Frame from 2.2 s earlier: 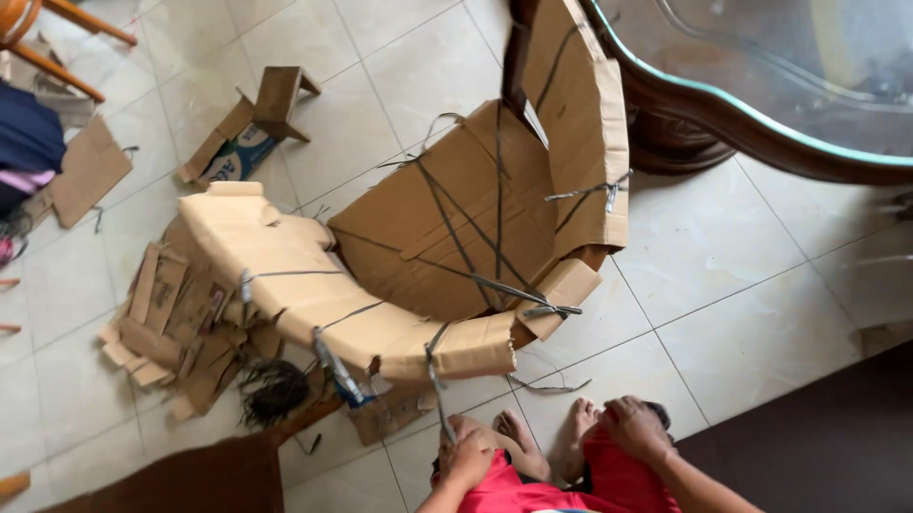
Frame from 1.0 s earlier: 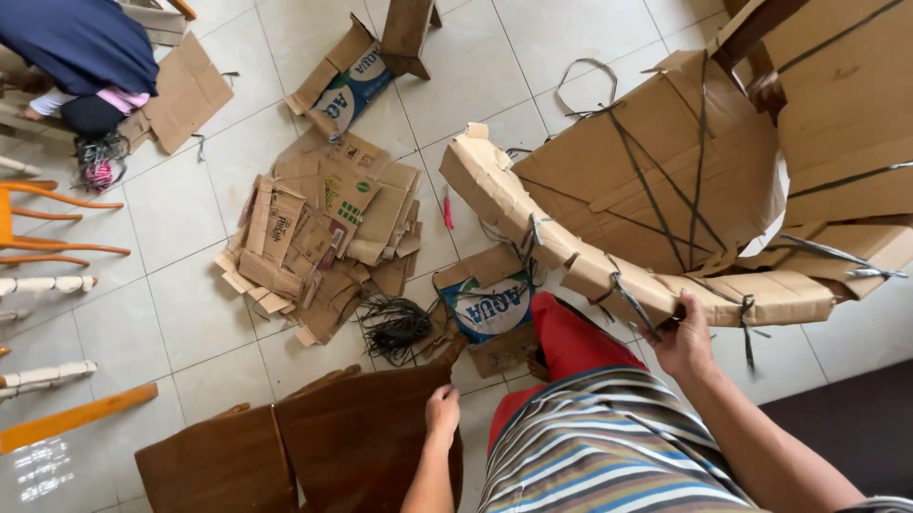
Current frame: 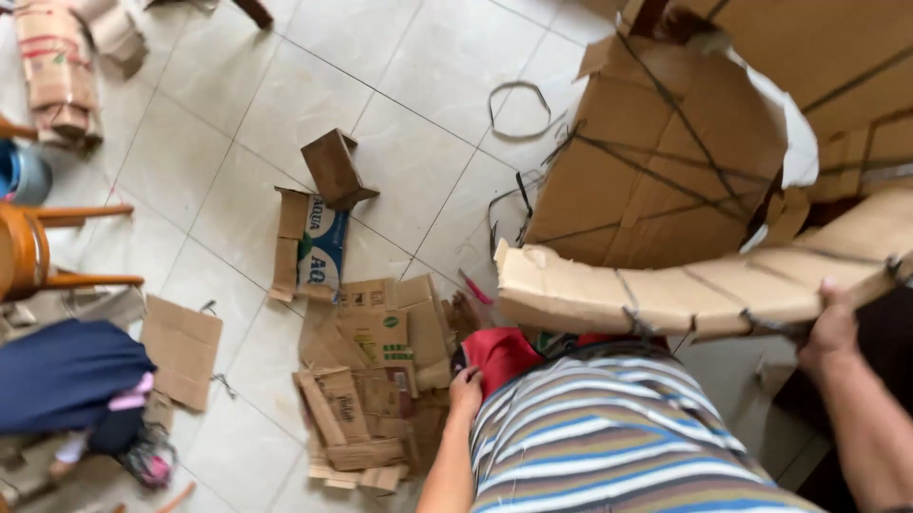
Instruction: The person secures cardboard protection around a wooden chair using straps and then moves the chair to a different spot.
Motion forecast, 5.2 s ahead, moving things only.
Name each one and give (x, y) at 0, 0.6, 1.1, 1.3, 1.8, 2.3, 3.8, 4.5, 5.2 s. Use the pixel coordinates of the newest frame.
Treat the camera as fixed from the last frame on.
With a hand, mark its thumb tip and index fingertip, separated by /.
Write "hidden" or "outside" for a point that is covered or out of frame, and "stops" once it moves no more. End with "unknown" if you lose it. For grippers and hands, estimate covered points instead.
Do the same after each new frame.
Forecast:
cardboard-wrapped chair tied with straps: (699, 171) (666, 196) (646, 187) (641, 181) (634, 179) (626, 178) (642, 151) (605, 152) (610, 140)
left hand: (479, 371)/(480, 365) (325, 335)/(330, 330) (366, 253)/(374, 252) (347, 222)/(355, 221) (360, 126)/(367, 129) (359, 48)/(365, 57) outside outside outside
right hand: (824, 283)/(817, 275) (694, 308)/(735, 363) (674, 315)/(711, 341) (669, 308)/(686, 309) (641, 313)/(645, 324) (635, 314)/(627, 326) (560, 293)/(564, 299) (528, 287)/(536, 292) (589, 323)/(565, 307)

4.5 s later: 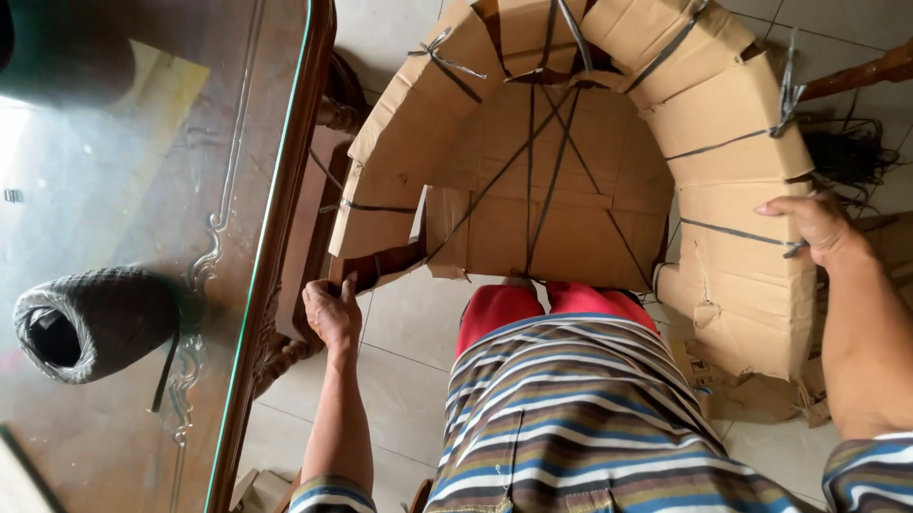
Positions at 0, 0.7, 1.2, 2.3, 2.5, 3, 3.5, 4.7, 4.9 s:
cardboard-wrapped chair tied with straps: (556, 164) (557, 164) (557, 164) (546, 232) (534, 271) (476, 363) (452, 406) (357, 489) (349, 480)
left hand: (351, 276)/(331, 288) (333, 158)/(354, 186) (350, 158)/(349, 155) (346, 324)/(367, 318) (342, 365)/(363, 358) (338, 493)/(353, 471) outside outside outside
right hand: (759, 212)/(761, 200) (814, 130)/(766, 160) (801, 131)/(753, 156) (783, 183)/(747, 202) (769, 230)/(736, 238) (672, 284)/(660, 289) (588, 283)/(586, 285) (345, 410)/(377, 408) (335, 394)/(367, 387)

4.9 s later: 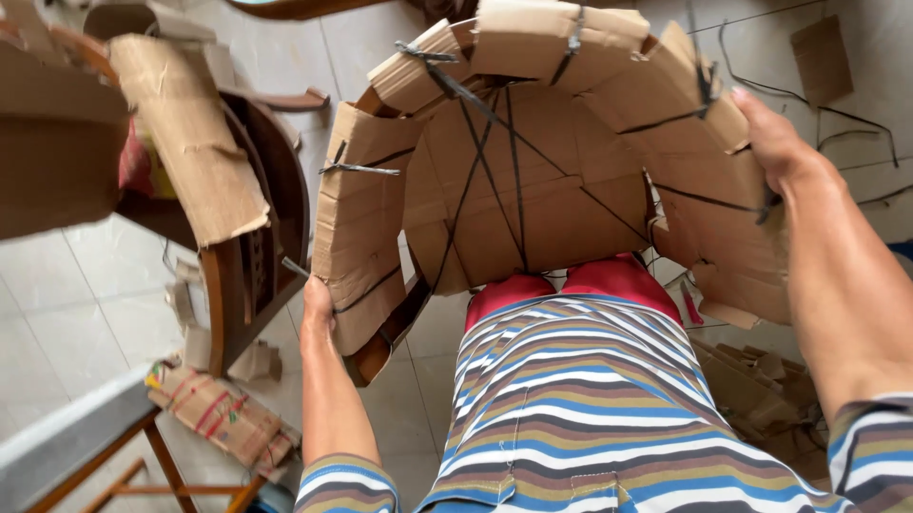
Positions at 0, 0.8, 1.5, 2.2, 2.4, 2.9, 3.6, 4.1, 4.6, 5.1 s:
cardboard-wrapped chair tied with straps: (525, 171) (522, 161) (517, 159) (518, 160) (515, 165) (518, 169) (514, 177) stops
left hand: (313, 290)/(331, 278) (307, 222)/(323, 237) (347, 304)/(336, 319) (334, 292)/(324, 310) (335, 292)/(320, 309) (334, 293)/(320, 310) (320, 281)/(302, 304) (317, 285)/(304, 307) (317, 315)/(294, 305) (317, 315)/(294, 303)
right hand: (733, 88)/(714, 126) (742, 50)/(744, 103) (748, 209)/(793, 181) (733, 231)/(766, 221) (725, 231)/(761, 222) (717, 224)/(778, 218) (707, 270)/(748, 291) (707, 273)/(755, 290) (713, 279)/(752, 290) (717, 284)/(754, 293)

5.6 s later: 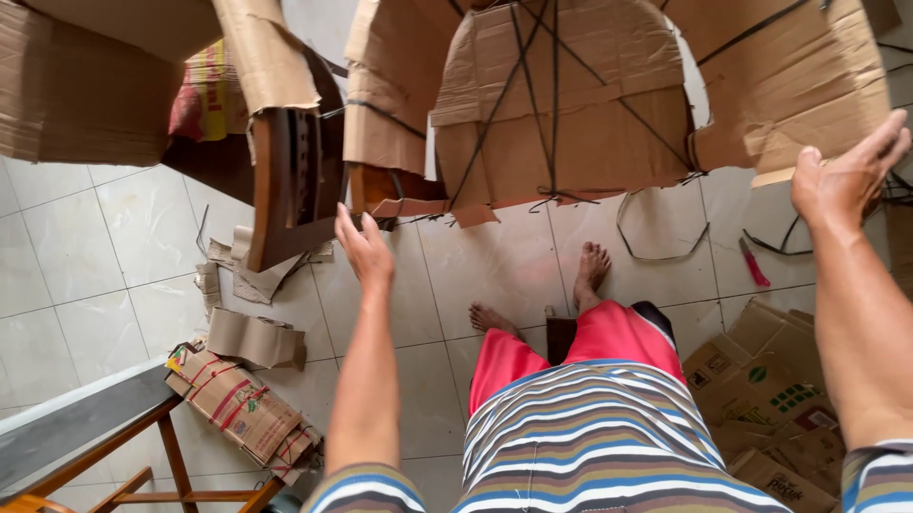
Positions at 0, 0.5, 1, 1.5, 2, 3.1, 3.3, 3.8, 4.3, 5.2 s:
cardboard-wrapped chair tied with straps: (571, 86) (503, 109) stops
carved wooden round-back chair: (228, 135) (228, 135) (228, 135) (249, 119) (205, 108) (193, 98) (179, 90) (180, 86) (174, 89) (193, 175)
loose folded printed cardboard sheet: (264, 54) (264, 54) (264, 54) (294, 43) (206, 106) (206, 82) (213, 104) (167, 86) (173, 91) (188, 163)
left hand: (363, 218)/(339, 205) (379, 444)/(393, 453) (327, 345)/(338, 344) (257, 358)/(271, 355) (225, 321)/(236, 321) (160, 194)/(158, 180) (143, 191)/(151, 193) outside outside/(18, 86) (19, 181)/(42, 192)
right hand: (812, 151)/(908, 114) (444, 280)/(447, 271) (314, 147)/(354, 132) (300, 66)/(328, 35) (227, 177)/(247, 142) (275, 113)/(299, 104) (255, 87)/(309, 114) (274, 92)/(272, 114) (297, 107)/(293, 127) (264, 211)/(262, 213)

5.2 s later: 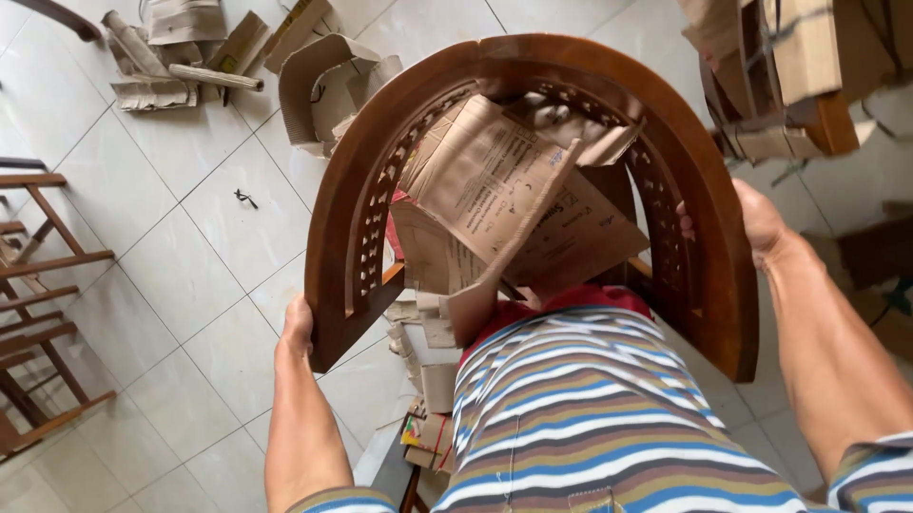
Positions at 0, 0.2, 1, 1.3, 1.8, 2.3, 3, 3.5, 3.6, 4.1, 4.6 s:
carved wooden round-back chair: (528, 200) (545, 223) (636, 310) (667, 324) (689, 346) (762, 380) (862, 427) outside outside outside outside
loose folded printed cardboard sheet: (499, 192) (520, 219) (600, 287) (634, 300) (651, 316) (720, 353) (812, 391) outside outside outside outside
left hand: (314, 288)/(327, 293) (325, 295)/(341, 299) (395, 334)/(407, 334) (432, 360)/(436, 365) (441, 377)/(450, 381) (512, 434)/(521, 433) (582, 442)/(588, 442) (722, 437)/(710, 437) (746, 441)/(734, 442) (704, 348)/(686, 349) (692, 308)/(681, 319)
right hand: (703, 191)/(680, 198) (721, 233)/(700, 235) (814, 363)/(773, 369) (853, 377)/(812, 378) (884, 392)/(840, 387) outside outside outside outside outside outside

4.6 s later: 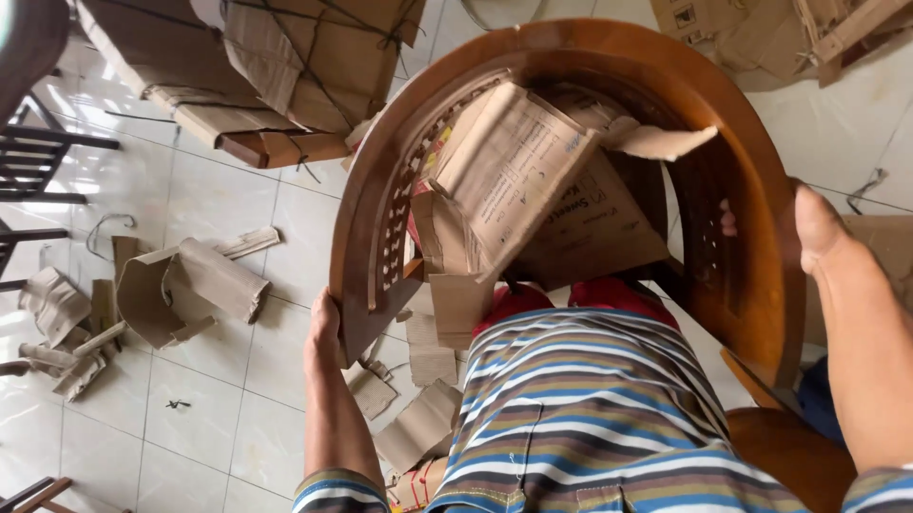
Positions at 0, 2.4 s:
carved wooden round-back chair: (564, 192) outside
loose folded printed cardboard sheet: (514, 185) outside
left hand: (328, 290)/(349, 297) outside
right hand: (758, 188)/(724, 209) outside

